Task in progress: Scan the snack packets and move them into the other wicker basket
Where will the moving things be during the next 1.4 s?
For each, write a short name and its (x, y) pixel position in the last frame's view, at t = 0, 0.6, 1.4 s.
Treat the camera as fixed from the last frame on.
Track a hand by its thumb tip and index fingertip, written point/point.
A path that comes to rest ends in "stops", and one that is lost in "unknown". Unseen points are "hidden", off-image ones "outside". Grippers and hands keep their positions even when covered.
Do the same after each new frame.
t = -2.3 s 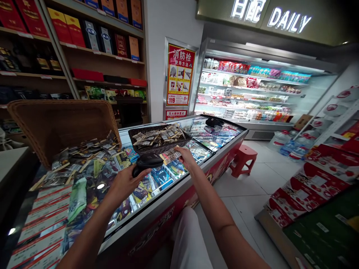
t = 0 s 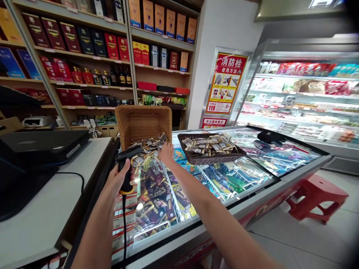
black barcode scanner: (128, 158) (137, 158) (152, 161)
small snack packet: hidden (165, 147) (175, 151)
left hand: (133, 159)/(131, 166) (142, 159)/(138, 166) (156, 173)/(147, 181)
right hand: (160, 150)/(163, 146) (167, 143)/(168, 146) (178, 147)/(180, 139)

